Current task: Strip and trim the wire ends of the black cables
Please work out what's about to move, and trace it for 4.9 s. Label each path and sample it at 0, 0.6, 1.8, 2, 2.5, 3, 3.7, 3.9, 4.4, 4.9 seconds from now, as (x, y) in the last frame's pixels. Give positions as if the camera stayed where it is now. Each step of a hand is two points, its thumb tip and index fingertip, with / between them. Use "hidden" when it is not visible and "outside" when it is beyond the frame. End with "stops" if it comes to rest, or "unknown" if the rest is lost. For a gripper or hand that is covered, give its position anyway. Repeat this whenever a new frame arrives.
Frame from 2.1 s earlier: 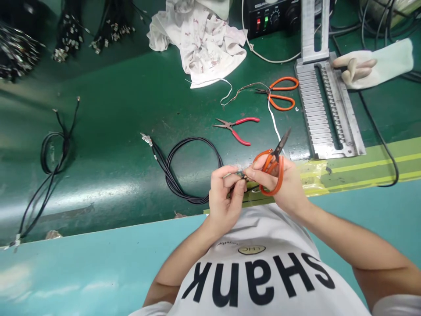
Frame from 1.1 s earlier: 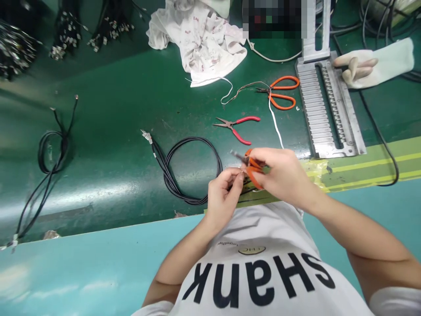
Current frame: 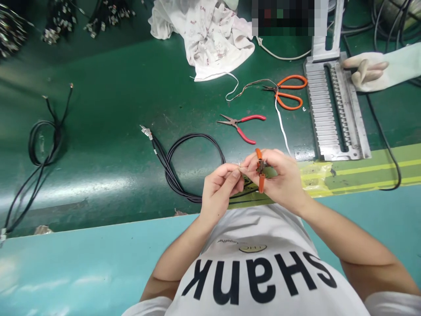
orange-handled scissors: (261, 169) (284, 166) (270, 132) stops
left hand: (240, 171)/(244, 175) (249, 176)/(250, 169) (250, 175)/(245, 176) (250, 174)/(246, 173) (249, 179)/(250, 180) (250, 180)/(256, 179) (251, 177)/(249, 176) (251, 176)/(250, 176) (247, 173)/(248, 176) (248, 173)/(249, 176)
right hand: (250, 173)/(251, 174) (260, 176)/(271, 170) (255, 170)/(253, 163) (251, 168)/(249, 167) (260, 177)/(255, 173) (258, 177)/(259, 178) (256, 172)/(252, 171) (256, 171)/(253, 173) (258, 168)/(254, 172) (255, 174)/(252, 176)

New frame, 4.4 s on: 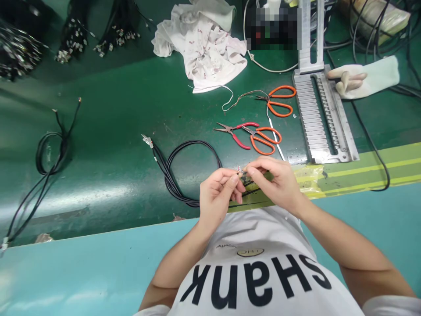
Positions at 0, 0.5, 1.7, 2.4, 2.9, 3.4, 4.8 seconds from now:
left hand: (239, 176)/(241, 179) (240, 177)/(242, 179) (240, 178)/(237, 179) (242, 180)/(238, 182) (244, 180)/(238, 183) (242, 179)/(237, 181) (243, 181)/(241, 168)
right hand: (249, 172)/(246, 175) (247, 177)/(245, 180) (245, 178)/(242, 176) (245, 178)/(241, 175) (243, 175)/(239, 174) stops

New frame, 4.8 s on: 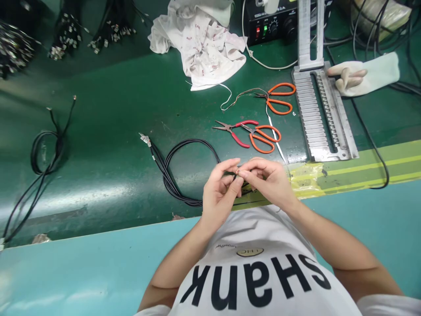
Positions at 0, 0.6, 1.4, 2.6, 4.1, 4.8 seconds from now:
orange-handled scissors: (262, 137) (262, 137) (260, 138) (286, 119) stops
red-handled pliers: (235, 131) (235, 131) (235, 131) (264, 142) (283, 183) (288, 189)
left hand: (242, 180)/(240, 167) (238, 171)/(239, 172) (240, 173)/(243, 172) (251, 178)/(250, 180) (248, 184)/(249, 191) (252, 195)/(252, 199)
right hand: (240, 174)/(240, 174) (243, 174)/(244, 180) (264, 146)/(262, 133) (270, 149)/(265, 147) (292, 184)/(282, 179) (290, 197)/(293, 199)

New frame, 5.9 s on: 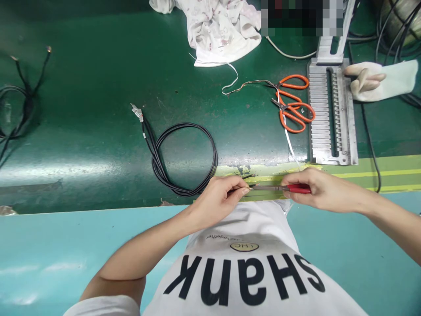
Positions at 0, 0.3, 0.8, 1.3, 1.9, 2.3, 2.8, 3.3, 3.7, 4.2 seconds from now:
orange-handled scissors: (294, 115) (294, 115) (294, 115) (294, 115) (294, 115) (294, 115) (294, 115) (293, 114) (291, 119) (259, 176)
red-handled pliers: (284, 188) (284, 188) (284, 189) (283, 187) (281, 178) (281, 158) (244, 134) stops
coiled black cables: (182, 160) (182, 159) (183, 160) (181, 160) (181, 162) (180, 161) (178, 162) (175, 154) (170, 158) (170, 156)
left hand: (247, 190)/(247, 195) (247, 190)/(247, 195) (242, 192)/(249, 192) (239, 190)/(242, 193) (235, 185)/(241, 184) (245, 169)/(247, 175) (239, 167)/(247, 172) (234, 160)/(240, 167) (232, 162)/(229, 162) (225, 161)/(224, 161)
right hand: (287, 196)/(291, 199) (288, 196)/(290, 200) (288, 197)/(290, 201) (289, 197)/(292, 200) (288, 189)/(297, 193) (287, 173)/(288, 168) (250, 142)/(247, 124) (290, 121)/(288, 106) (302, 124)/(300, 111) (246, 196)/(265, 181)

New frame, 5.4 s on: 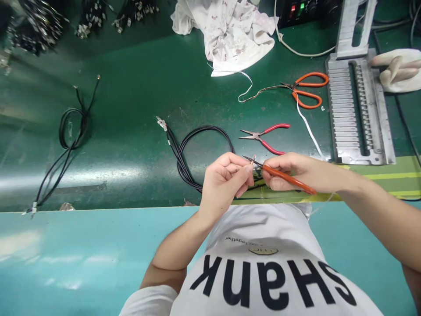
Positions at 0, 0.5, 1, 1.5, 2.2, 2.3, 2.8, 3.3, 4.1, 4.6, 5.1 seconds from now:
orange-handled scissors: (280, 175) (275, 176) (277, 175) (277, 171) (275, 173) (279, 173) (282, 176) (282, 176) (284, 181) (281, 179) (287, 181)
left hand: (253, 165)/(249, 170) (250, 164)/(246, 169) (249, 163)/(244, 165) (250, 161)/(247, 168) (247, 161)/(245, 169) (246, 160)/(244, 168) (261, 166)/(251, 170) (257, 169)/(256, 169) (252, 168)/(252, 168) (252, 171)/(255, 171) (248, 166)/(247, 165)
right hand: (266, 195)/(281, 186) (262, 190)/(279, 185) (264, 192)/(279, 183) (262, 186)/(275, 181) (261, 185)/(273, 180) (265, 186)/(280, 182) (269, 191)/(286, 184) (269, 187)/(286, 184) (269, 193)/(287, 189) (266, 191)/(282, 190) (271, 191)/(293, 190)

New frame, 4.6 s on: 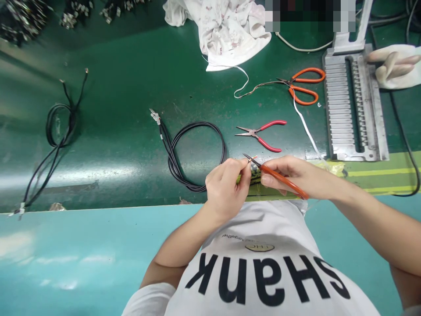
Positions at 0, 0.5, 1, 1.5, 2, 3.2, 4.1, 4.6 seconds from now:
orange-handled scissors: (276, 176) (283, 178) (282, 143) (278, 141) (279, 144) (288, 149) (287, 153) (286, 153)
left hand: (247, 168)/(251, 168) (243, 163)/(242, 162) (243, 160)/(243, 165) (248, 162)/(242, 164) (249, 160)/(246, 164) (257, 164)/(254, 165) (248, 169)/(254, 167) (247, 167)/(254, 165)
right hand: (261, 188)/(277, 187) (267, 188)/(288, 187) (254, 158)/(267, 148) (250, 158)/(265, 148) (250, 154)/(267, 147) (269, 154)/(279, 147) (258, 167)/(274, 156) (258, 166)/(274, 156)

